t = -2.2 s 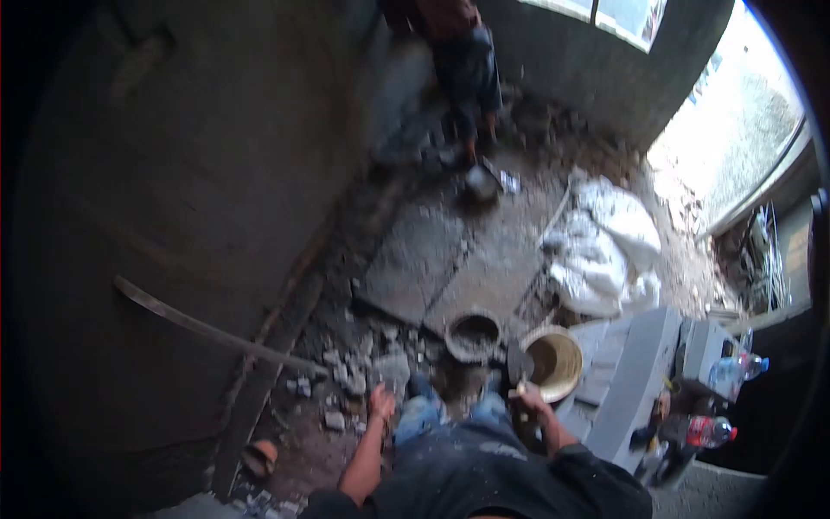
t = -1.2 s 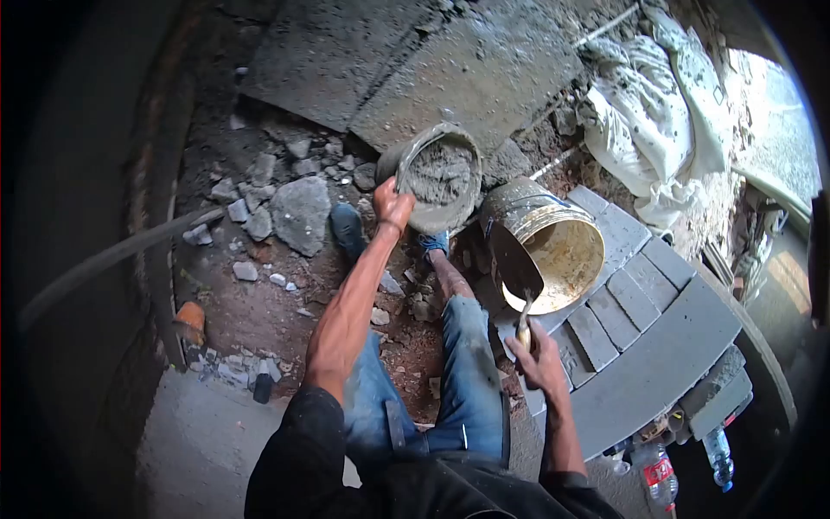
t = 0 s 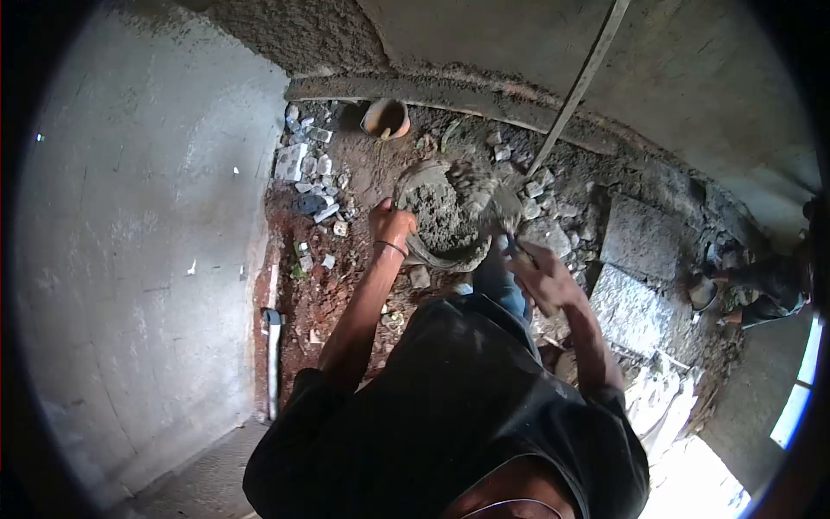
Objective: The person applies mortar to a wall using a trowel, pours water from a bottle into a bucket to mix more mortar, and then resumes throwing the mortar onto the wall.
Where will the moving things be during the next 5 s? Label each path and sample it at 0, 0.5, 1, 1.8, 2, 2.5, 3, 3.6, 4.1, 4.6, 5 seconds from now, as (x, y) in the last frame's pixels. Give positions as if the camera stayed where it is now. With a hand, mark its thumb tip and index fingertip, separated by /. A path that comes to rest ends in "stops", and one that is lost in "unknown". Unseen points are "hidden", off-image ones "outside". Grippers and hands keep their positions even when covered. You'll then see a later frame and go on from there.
small grey mortar bucket: (441, 214) (356, 152) (288, 141) (273, 124) (276, 107) (278, 89) (261, 91) (247, 118) (229, 135) (246, 103) (249, 77)
wooden-handled trowel: (499, 221) (357, 157) (297, 145) (271, 119) (269, 93) (264, 38) outside (231, 107) (221, 134) (252, 98) (248, 79)
left hand: (410, 214)/(401, 207) (321, 157)/(317, 145) (260, 143)/(256, 140) (247, 127)/(245, 127) (250, 113)/(248, 112) (253, 101)/(251, 101) (245, 96)/(244, 97) (227, 127)/(226, 128) (209, 143)/(210, 138) (225, 105)/(228, 100) (226, 78)/(231, 71)
right hand: (514, 259)/(510, 258) (374, 177)/(382, 174) (310, 150)/(321, 147) (280, 115)/(281, 125) (274, 91)/(276, 101) (269, 47)/(264, 51) outside (236, 111)/(237, 109) (217, 147)/(220, 145) (239, 117)/(248, 118) (236, 93)/(241, 99)

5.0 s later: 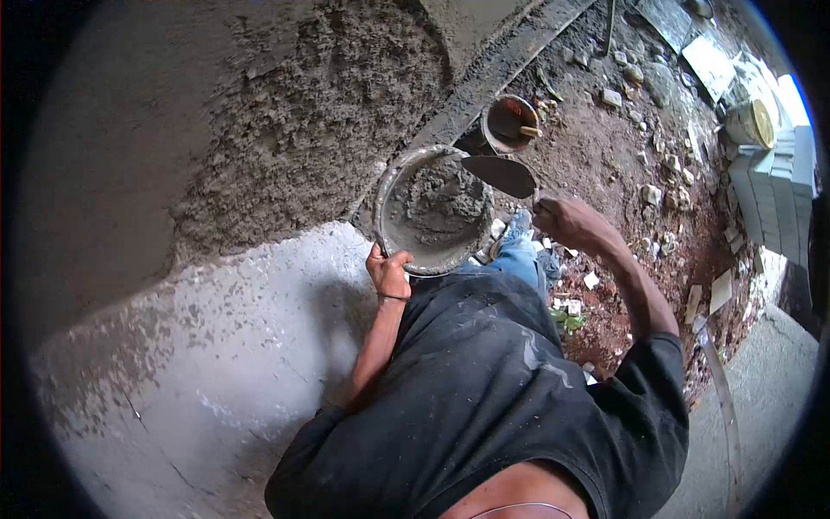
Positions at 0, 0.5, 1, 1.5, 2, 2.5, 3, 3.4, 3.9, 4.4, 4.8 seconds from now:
small grey mortar bucket: (433, 210) (426, 175) (385, 196) (349, 185) (370, 171) (446, 161) (438, 151) (407, 156) (385, 167) (423, 153) (443, 149)
wooden-handled trowel: (510, 180) (441, 179) (522, 148) (585, 191) (512, 118) (470, 173) (462, 149) (595, 170) (464, 68) (467, 162) (432, 156)
left hand: (406, 253)/(397, 235) (386, 198)/(385, 182) (351, 232)/(343, 218) (315, 216)/(309, 202) (330, 183)/(326, 172) (406, 175)/(406, 166) (402, 166)/(402, 153) (374, 168)/(373, 156) (363, 179)/(362, 168) (391, 165)/(390, 156) (410, 158)/(410, 152)
right hand: (536, 214)/(546, 211) (462, 210)/(461, 219) (512, 193)/(509, 183) (547, 182)/(556, 184) (478, 139)/(491, 137) (478, 196)/(482, 197) (474, 183)/(472, 185) (553, 181)/(566, 180) (437, 88)/(449, 86) (464, 188)/(469, 188) (438, 179)/(441, 179)

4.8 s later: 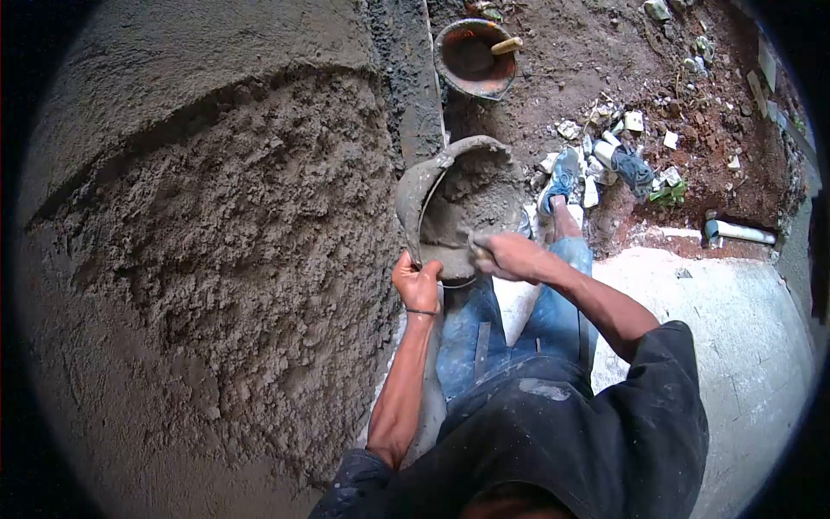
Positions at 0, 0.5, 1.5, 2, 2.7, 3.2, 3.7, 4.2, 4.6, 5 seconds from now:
small grey mortar bucket: (459, 209) (474, 211) (436, 237) (435, 225) (456, 218) (449, 217) (440, 236) (422, 268) (435, 254) (441, 256)
wooden-handled trowel: (456, 234) (485, 234) (690, 130) (350, 123) (457, 228) (482, 236) (709, 160) (612, 149) (633, 166) (675, 164)
left hand: (435, 259)/(428, 254) (445, 253)/(440, 242) (416, 283)/(404, 267) (409, 282)/(397, 269) (427, 271)/(420, 257) (424, 267)/(412, 250) (418, 284)/(406, 268) (404, 313)/(393, 304) (421, 292)/(407, 279) (417, 302)/(407, 301)
right hand: (489, 259)/(491, 251) (521, 250)/(520, 244) (642, 174)/(659, 159) (361, 216)/(372, 178) (482, 252)/(487, 240) (521, 286)/(520, 268) (671, 220)/(679, 197) (595, 237)/(590, 208) (611, 264)/(609, 219) (639, 237)/(638, 214)

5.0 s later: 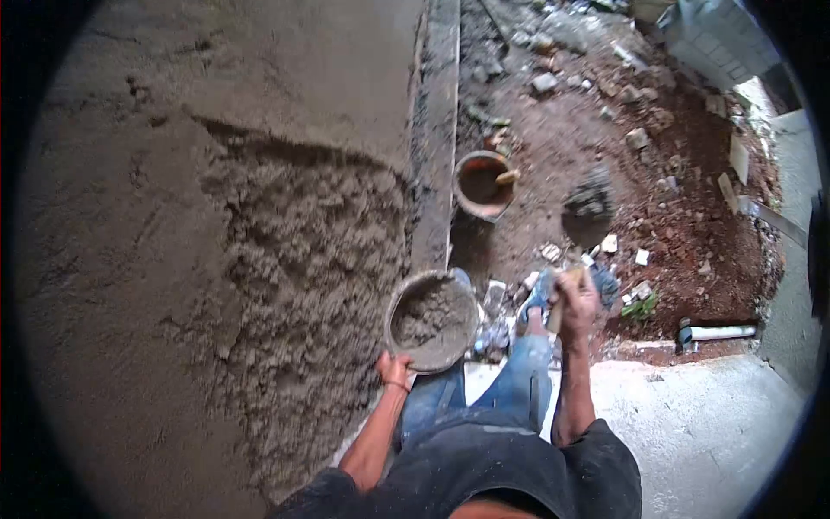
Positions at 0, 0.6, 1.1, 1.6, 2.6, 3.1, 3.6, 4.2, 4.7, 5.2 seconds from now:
small grey mortar bucket: (432, 320) (423, 324) (422, 321) (416, 328) (419, 319) (421, 331) (418, 340) (420, 336) (420, 333) (410, 344)
wooden-handled trowel: (585, 227) (606, 232) (373, 202) (419, 189) (470, 228) (625, 246) (603, 256) (370, 239) (444, 214) (394, 204)
left hand: (406, 354)/(397, 352) (403, 358)/(393, 348) (396, 354)/(388, 346) (400, 362)/(391, 353) (398, 352)/(389, 340) (400, 362)/(389, 351) (397, 374)/(388, 359) (395, 371)/(386, 360) (403, 365)/(395, 355) (404, 370)/(397, 360)
right hand: (564, 273)/(566, 263) (588, 280)/(593, 261) (365, 244)/(368, 240) (407, 212)/(418, 209) (471, 279)/(469, 262) (602, 275)/(610, 260) (583, 286)/(589, 271) (352, 297)/(363, 276) (433, 241)/(448, 231) (381, 238)/(396, 226)

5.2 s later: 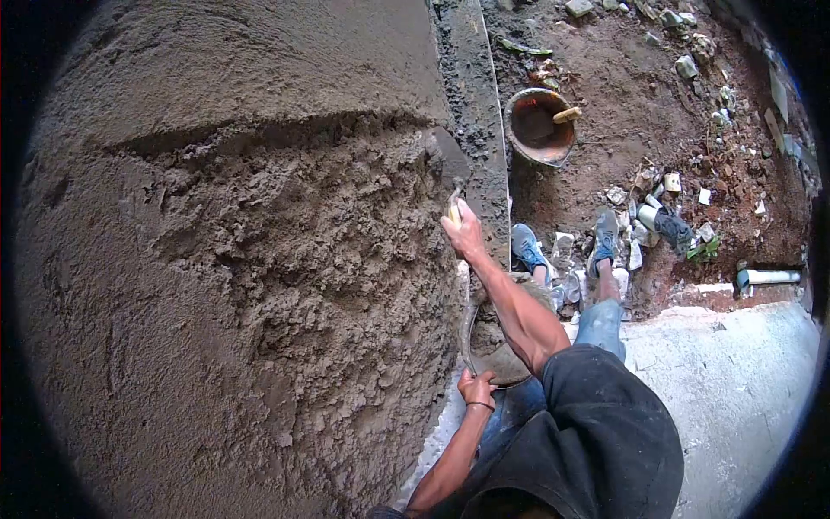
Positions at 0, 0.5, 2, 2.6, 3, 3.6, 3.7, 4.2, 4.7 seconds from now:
small grey mortar bucket: (495, 337) (498, 330) (512, 311) (529, 272) (534, 271) (551, 226) (564, 215) (673, 29) hidden
wooden-handled trowel: (451, 169) (421, 204) (580, 284) (604, 241) (535, 279) (572, 236) (572, 225) (675, 44) hidden
left hand: (492, 368)/(483, 358) (478, 366)/(467, 354) (480, 348)/(475, 334) (488, 310)/(484, 300) (491, 304)/(489, 295) (530, 271)/(520, 266) (541, 264)/(525, 262) (681, 84)/(648, 59) unknown
right hand: (443, 214)/(457, 195) (432, 276)/(436, 250) (622, 328)/(622, 310) (634, 294)/(638, 268) (563, 315)/(567, 301) (599, 257)/(611, 249) (625, 247)/(624, 238) (733, 24)/(721, 25) unknown

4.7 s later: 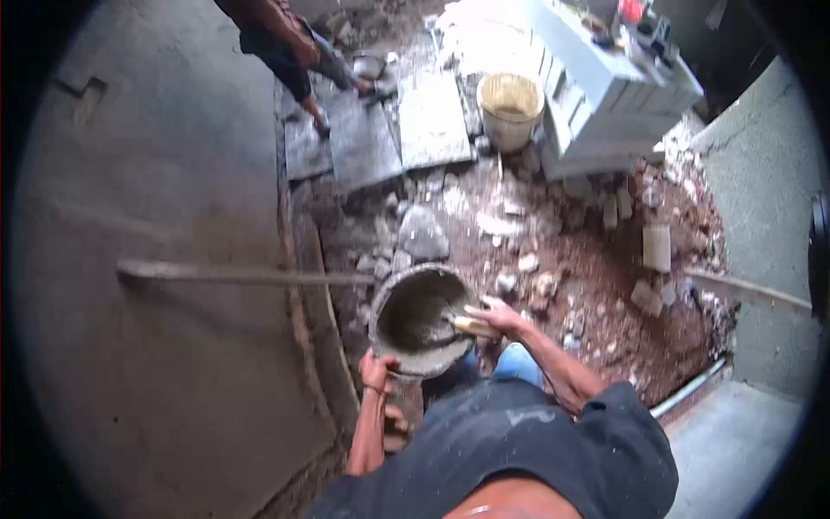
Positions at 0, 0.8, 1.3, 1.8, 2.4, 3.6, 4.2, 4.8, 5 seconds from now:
small grey mortar bucket: (423, 319) (441, 128) (437, 126) (437, 126) (437, 126) (440, 125) stops
wooden-handled trowel: (451, 320) (451, 130) (448, 125) (448, 125) (448, 125) (443, 121) (441, 124) (442, 124) (438, 117)
left hand: (391, 355)/(387, 346) (433, 143)/(426, 143) (431, 141)/(426, 147) (438, 129)/(421, 130) (454, 100)/(457, 103) (426, 137)/(420, 139) stops
right hand: (469, 307)/(483, 295) (453, 112)/(456, 111) (500, 112)/(504, 108) (492, 122)/(501, 125) (490, 81)/(483, 72) (449, 112)/(447, 113) (445, 121)/(447, 120) (445, 120)/(445, 123) (441, 110)/(441, 113)

